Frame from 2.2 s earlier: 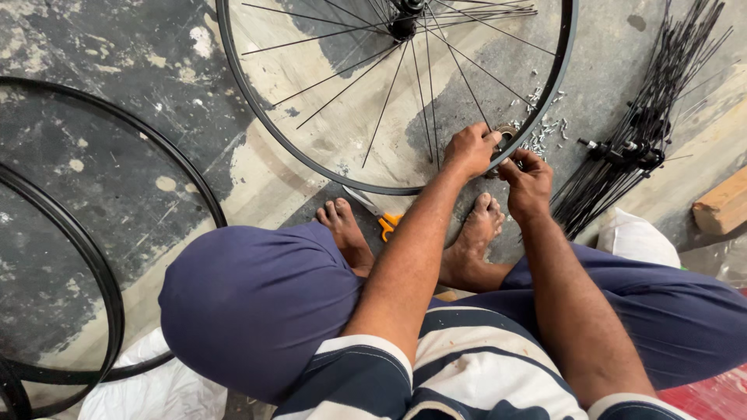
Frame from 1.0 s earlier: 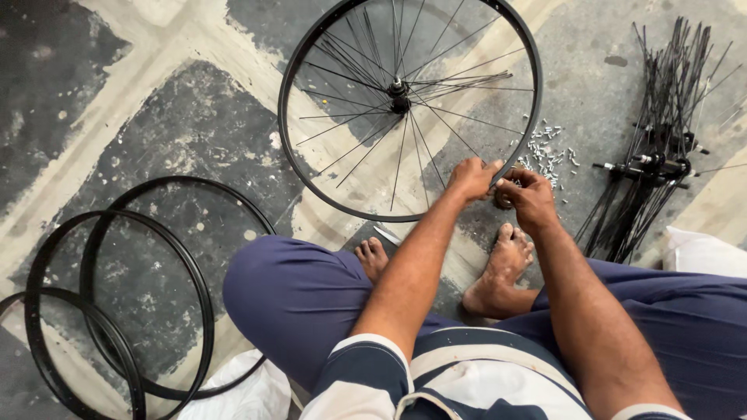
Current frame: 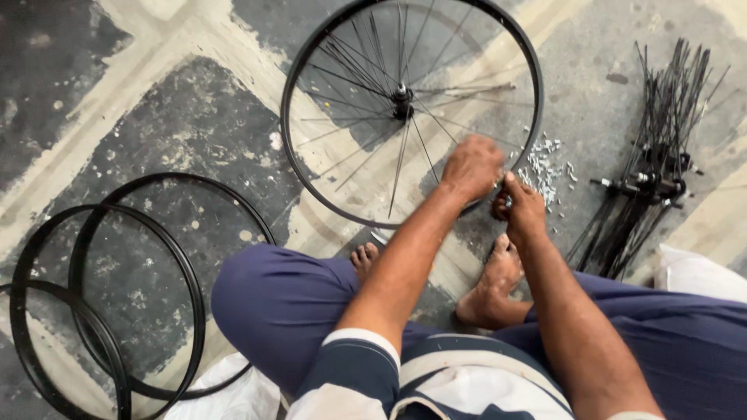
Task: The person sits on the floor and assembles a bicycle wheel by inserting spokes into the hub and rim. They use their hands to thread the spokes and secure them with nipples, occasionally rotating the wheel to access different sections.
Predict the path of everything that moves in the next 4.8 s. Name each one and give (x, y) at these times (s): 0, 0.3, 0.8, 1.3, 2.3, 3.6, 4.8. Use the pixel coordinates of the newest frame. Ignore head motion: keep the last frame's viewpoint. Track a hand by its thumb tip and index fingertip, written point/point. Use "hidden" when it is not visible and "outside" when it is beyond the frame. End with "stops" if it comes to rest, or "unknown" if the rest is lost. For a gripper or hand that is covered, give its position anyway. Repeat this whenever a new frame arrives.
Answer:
black spoked bicycle wheel: (410, 105) (410, 109) (412, 106) (408, 107) (412, 107) (386, 126) (383, 113)
left hand: (495, 173)/(491, 166) (496, 193)/(498, 189) (499, 190)/(498, 184) (496, 188)/(493, 187) (436, 147)/(421, 145) (436, 159)/(431, 155) (352, 125)/(355, 116)
right hand: (510, 177)/(508, 192) (511, 183)/(508, 195) (513, 181)/(507, 194) (507, 180)/(503, 194) (508, 175)/(505, 189) (505, 154)/(508, 167) (491, 161)/(496, 174)

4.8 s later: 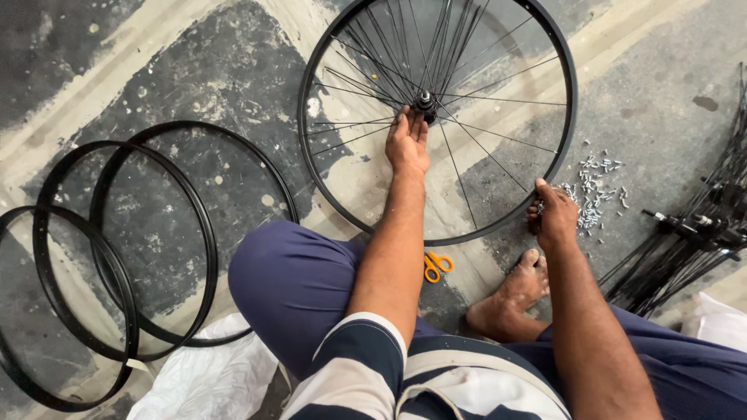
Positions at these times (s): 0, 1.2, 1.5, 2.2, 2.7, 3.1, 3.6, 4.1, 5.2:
black spoked bicycle wheel: (435, 110) (432, 126) (428, 120) (408, 114) (406, 114) (406, 114) (405, 113) (405, 114) (419, 121)
left hand: (400, 115)/(404, 106) (494, 202)/(494, 211) (506, 199)/(505, 207) (500, 181)/(502, 189) (498, 183)/(497, 191) (496, 183)/(495, 190) (497, 183)/(495, 189) (497, 185)/(496, 192) (505, 193)/(499, 189)
right hand: (539, 181)/(541, 195) (548, 179)/(547, 193) (555, 191)/(555, 187) (540, 206)/(540, 202) (527, 201)/(531, 202) (521, 209)/(522, 205) (505, 206)/(504, 199) (503, 205)/(502, 199) (522, 200)/(520, 194)

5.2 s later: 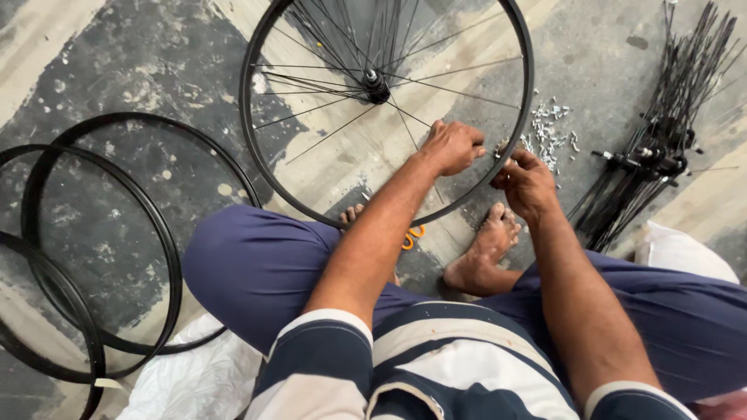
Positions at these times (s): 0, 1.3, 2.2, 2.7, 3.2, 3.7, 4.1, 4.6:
black spoked bicycle wheel: (385, 87) (384, 86) (380, 81) (380, 77) (383, 91) (395, 80) (404, 82) (383, 92)
left hand: (484, 151)/(477, 148) (495, 148)/(485, 147) (490, 149)/(487, 146) (488, 149)/(487, 146) outside (221, 17)/(220, 4) (231, 19)/(234, 4) outside
right hand: (502, 157)/(499, 151) (512, 154)/(508, 153) (503, 151)/(501, 148) (504, 147)/(501, 144) (502, 147)/(494, 153) (504, 163)/(507, 149) (516, 156)/(514, 157) (516, 148)/(503, 159)

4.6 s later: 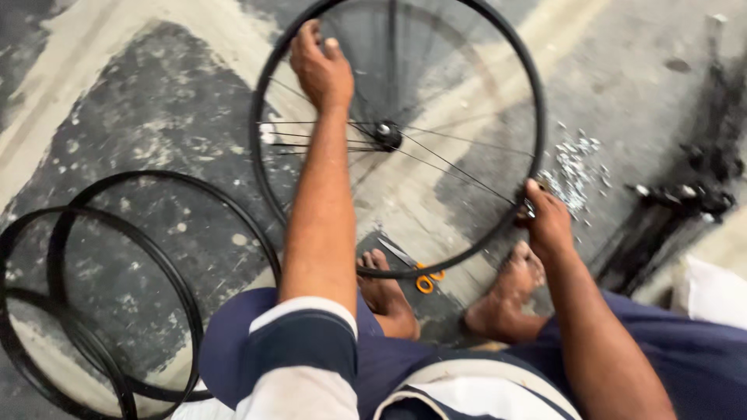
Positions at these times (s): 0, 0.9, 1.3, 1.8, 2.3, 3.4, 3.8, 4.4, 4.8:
black spoked bicycle wheel: (397, 135) (405, 139) (407, 135) (394, 133) (384, 131) (381, 131) (382, 129) (384, 137) (387, 138)
left hand: (331, 41)/(315, 25) (500, 186)/(495, 179) (497, 200)/(496, 198) (493, 197)/(496, 201) (495, 190)/(495, 195) (498, 191)/(497, 198) (498, 190)/(498, 198) (504, 193)/(508, 197) (508, 192)/(510, 198)
right hand: (533, 185)/(520, 196) (539, 181)/(534, 189) (541, 176)/(537, 182) (551, 198)/(552, 189) (539, 201)/(538, 200) (506, 212)/(508, 206) (505, 210)/(507, 204) stops

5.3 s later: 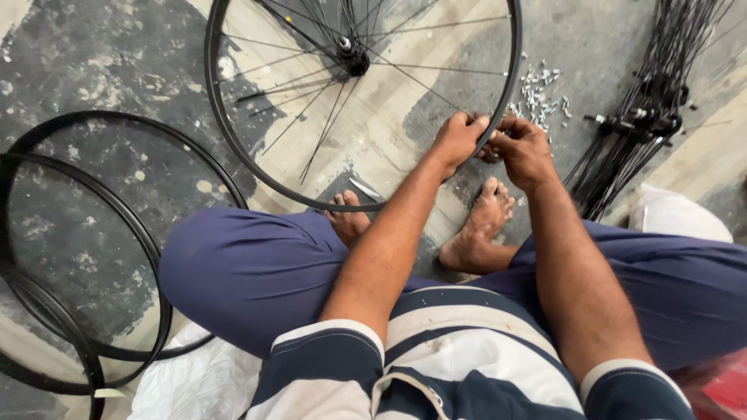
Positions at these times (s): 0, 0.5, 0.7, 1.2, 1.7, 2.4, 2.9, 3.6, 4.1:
black spoked bicycle wheel: (362, 61) (363, 60) (364, 63) (360, 51) (360, 53) (357, 53) (380, 38) (369, 57) (370, 67)
left hand: (488, 118)/(488, 129) (485, 116)/(470, 132) (476, 103)/(464, 104) (480, 123)/(478, 119) (479, 119)/(478, 115) (471, 119)/(470, 115) outside outside (478, 139)/(477, 131)
right hand: (490, 132)/(490, 128) (493, 135)/(488, 131) (496, 131)/(494, 131) (491, 124)/(488, 120) (492, 122)/(492, 119) (483, 122)/(479, 118) (509, 104)/(497, 124) (512, 115)/(498, 126) (513, 121)/(493, 136)

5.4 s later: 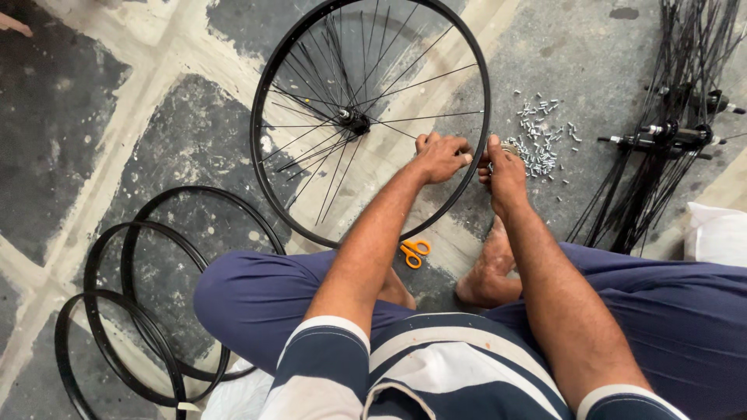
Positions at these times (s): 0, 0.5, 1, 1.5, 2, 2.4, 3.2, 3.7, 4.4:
black spoked bicycle wheel: (368, 121) (354, 109) (349, 107) (353, 96) (351, 99) (349, 101) (355, 98) (361, 102) (342, 109)
left hand: (467, 159)/(468, 155) (475, 100)/(473, 99) (470, 96)/(466, 97) (327, 132)/(323, 124) (345, 104)/(353, 105) (327, 101)/(330, 100) (410, 137)/(418, 145) (446, 169)/(448, 169) (439, 149)/(444, 151)
right hand: (495, 137)/(485, 158) (485, 128)/(479, 152) (476, 130)/(475, 151) (451, 147)/(456, 166) (455, 145)/(459, 167) (455, 147)/(459, 167) (453, 144)/(456, 163) (477, 137)/(471, 153) (462, 153)/(464, 152)

